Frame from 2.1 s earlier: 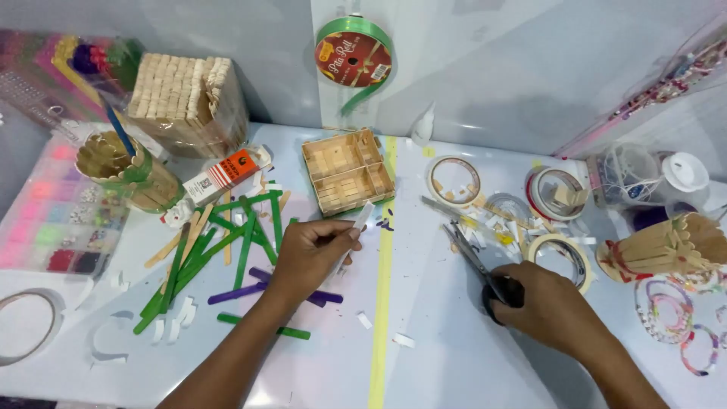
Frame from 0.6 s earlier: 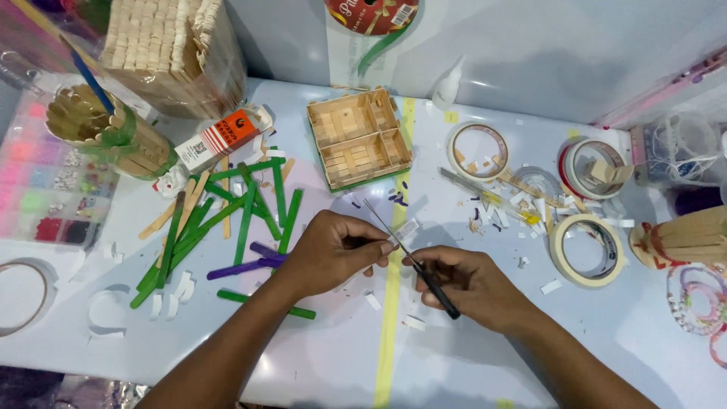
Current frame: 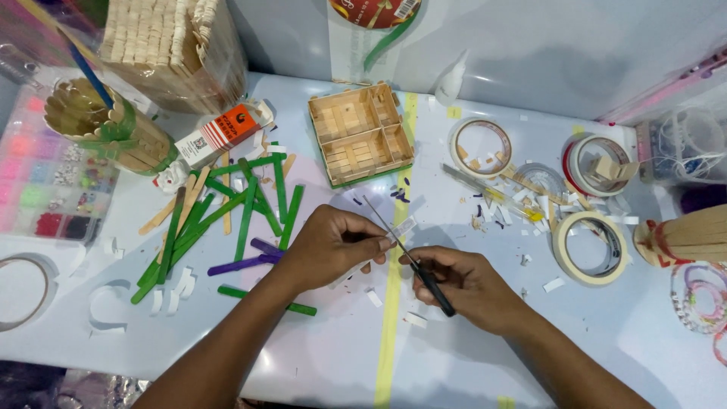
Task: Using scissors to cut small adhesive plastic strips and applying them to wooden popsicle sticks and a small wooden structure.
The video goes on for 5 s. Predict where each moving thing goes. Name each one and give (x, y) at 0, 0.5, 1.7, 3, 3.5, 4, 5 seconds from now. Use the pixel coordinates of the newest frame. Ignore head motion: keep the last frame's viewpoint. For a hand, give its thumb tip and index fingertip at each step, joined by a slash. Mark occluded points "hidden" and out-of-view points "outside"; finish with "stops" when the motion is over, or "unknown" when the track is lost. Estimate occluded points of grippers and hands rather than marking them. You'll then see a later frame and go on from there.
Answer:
black-handled scissors: (410, 260) (410, 261) (406, 267) (470, 209) (471, 214) (468, 214) (479, 219)
long translucent adhesive strip: (383, 242) (379, 245) (355, 267) (324, 245) hidden hidden hidden
left hand: (381, 247)/(393, 243) (390, 245)/(393, 243) (386, 247)/(392, 249) (332, 221)/(338, 199) (357, 215)/(358, 207) (362, 215)/(362, 211) (364, 219)/(366, 212)
right hand: (415, 291)/(405, 261) (417, 290)/(400, 260) (410, 290)/(392, 273) (466, 234)/(459, 212) (467, 238)/(458, 214) (466, 240)/(458, 217) (481, 250)/(485, 223)

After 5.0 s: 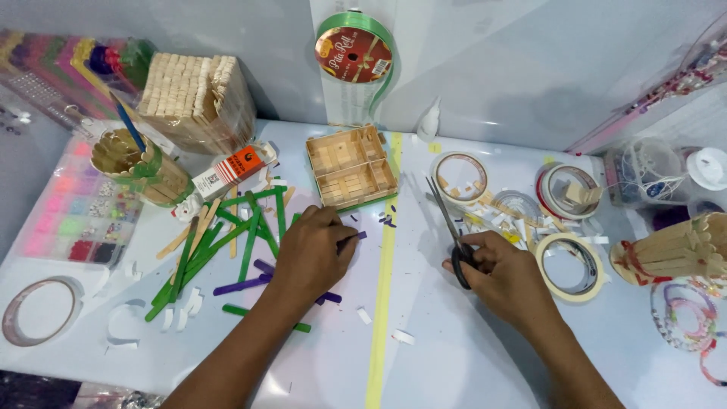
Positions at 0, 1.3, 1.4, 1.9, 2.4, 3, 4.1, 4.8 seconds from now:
black-handled scissors: (456, 239) (432, 266) (437, 254) (405, 271) (398, 269) (398, 274) (397, 275) (391, 279)
small purple stick piece with adhesive plastic: (359, 236) (360, 224) (363, 223) (374, 239) (379, 244) (374, 246) (375, 248) (375, 260)
left hand: (352, 240)/(354, 234) (357, 228)/(360, 226) (362, 228)/(363, 226) (374, 242)/(376, 241) (377, 247)/(378, 241) (373, 250)/(375, 242) (373, 250)/(375, 246) (369, 260)/(377, 261)
right hand: (457, 266)/(461, 243) (445, 295)/(437, 262) (431, 285)/(435, 255) (403, 296)/(392, 268) (395, 299)/(387, 270) (400, 308)/(388, 279) (397, 308)/(387, 281) (391, 309)/(379, 289)

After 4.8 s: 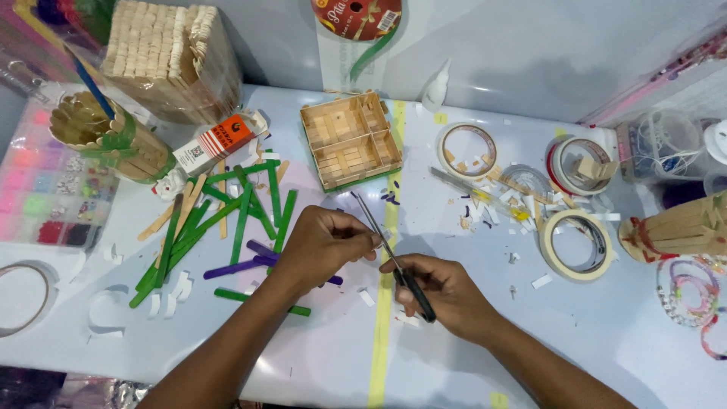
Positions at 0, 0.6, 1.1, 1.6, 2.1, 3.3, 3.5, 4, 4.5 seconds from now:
black-handled scissors: (396, 261) (392, 263) (389, 269) (395, 263) (420, 248) (424, 244) stops
small purple stick piece with adhesive plastic: (379, 242) (377, 245) (376, 250) (379, 239) (394, 219) (413, 217) stops
left hand: (374, 242)/(381, 243) (373, 239)/(377, 245) (375, 246)/(374, 253) (378, 238)/(381, 243) (391, 221)/(393, 214) (407, 213)/(413, 210) (408, 212)/(411, 213) stops
right hand: (396, 293)/(383, 271) (395, 287)/(378, 279) (395, 289)/(378, 288) (397, 287)/(381, 273) (411, 278)/(400, 247) (419, 280)/(407, 243) stops

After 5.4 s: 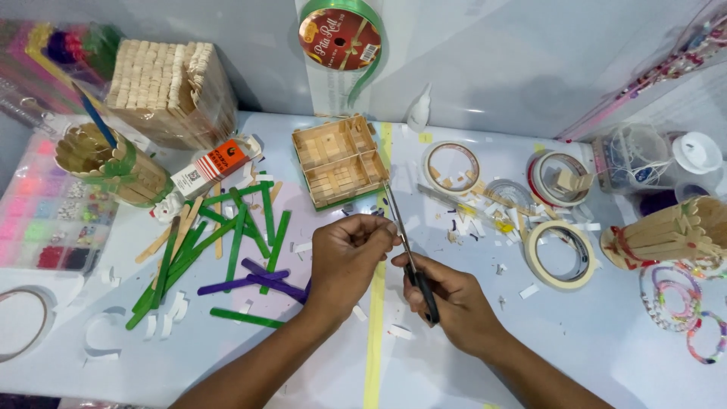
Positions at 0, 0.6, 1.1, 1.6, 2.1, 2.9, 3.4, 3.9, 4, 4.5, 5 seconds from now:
left hand: (391, 227)/(397, 231) (391, 234)/(399, 236) (393, 229)/(399, 235) (389, 237)/(397, 241) (390, 240)/(399, 242) (388, 240)/(396, 241) (388, 244)/(396, 245) (386, 244)/(395, 244) (386, 242)/(396, 242) (401, 237)/(401, 237) (395, 242)/(398, 247)

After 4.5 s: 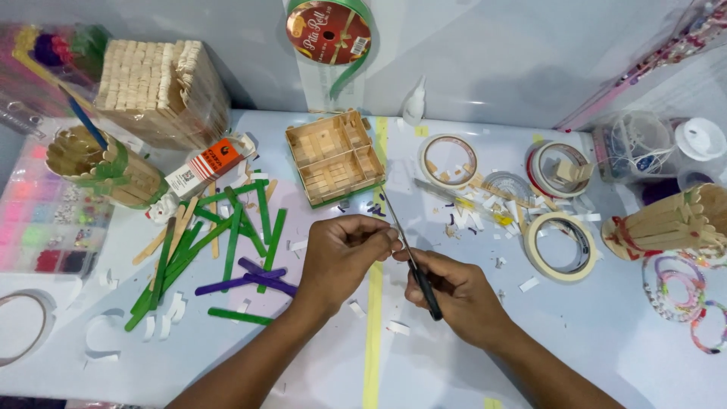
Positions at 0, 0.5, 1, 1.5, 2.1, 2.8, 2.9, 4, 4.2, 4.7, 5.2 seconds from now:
black-handled scissors: (410, 256) (407, 258) (407, 260) (406, 262) (405, 265) (427, 242) (427, 241) (441, 235) (431, 238) (417, 256) (410, 260)
left hand: (396, 233)/(396, 233) (390, 238)/(393, 244) (386, 246)/(391, 249) (385, 248)/(390, 250) (380, 252)/(388, 248) (380, 234)/(383, 230) (379, 235)/(383, 230) (396, 240)/(395, 232) (392, 237)/(399, 226) stops
right hand: (408, 289)/(395, 256) (405, 294)/(390, 258) (407, 295)/(393, 268) (405, 299)/(392, 266) (406, 302)/(390, 272) (422, 274)/(419, 238) (421, 272)/(417, 240) (426, 262)/(423, 236) (417, 281)/(416, 234) (410, 289)/(398, 261) (404, 293)/(391, 262)

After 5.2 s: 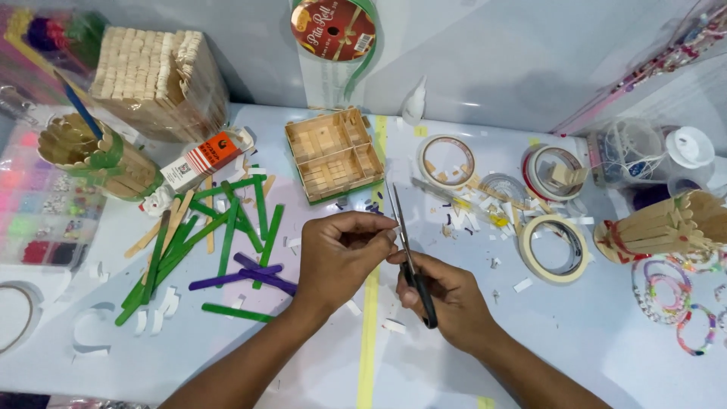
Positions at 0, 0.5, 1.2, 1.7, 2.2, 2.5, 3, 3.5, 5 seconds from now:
black-handled scissors: (409, 258) (407, 256) (406, 253) (406, 253) (404, 251) (436, 230) (454, 231) (460, 232) (414, 261)
small purple stick piece with adhesive plastic: (396, 233) (395, 231) (394, 230) (392, 230) (391, 228) (397, 234) (407, 252) (419, 264) (405, 238)
left hand: (388, 234)/(396, 224) (386, 234)/(395, 223) (385, 236)/(392, 224) (383, 236)/(391, 222) (383, 234)/(392, 222) (393, 236)/(400, 229) (398, 254)/(404, 230) (412, 266)/(417, 239) (401, 235)/(390, 209)
right hand: (402, 291)/(389, 260) (402, 289)/(390, 261) (402, 293)/(392, 261) (398, 293)/(391, 257) (400, 292)/(391, 261) (413, 272)/(415, 238) (425, 263)/(431, 233) (425, 263)/(437, 234) (407, 297)/(397, 268)

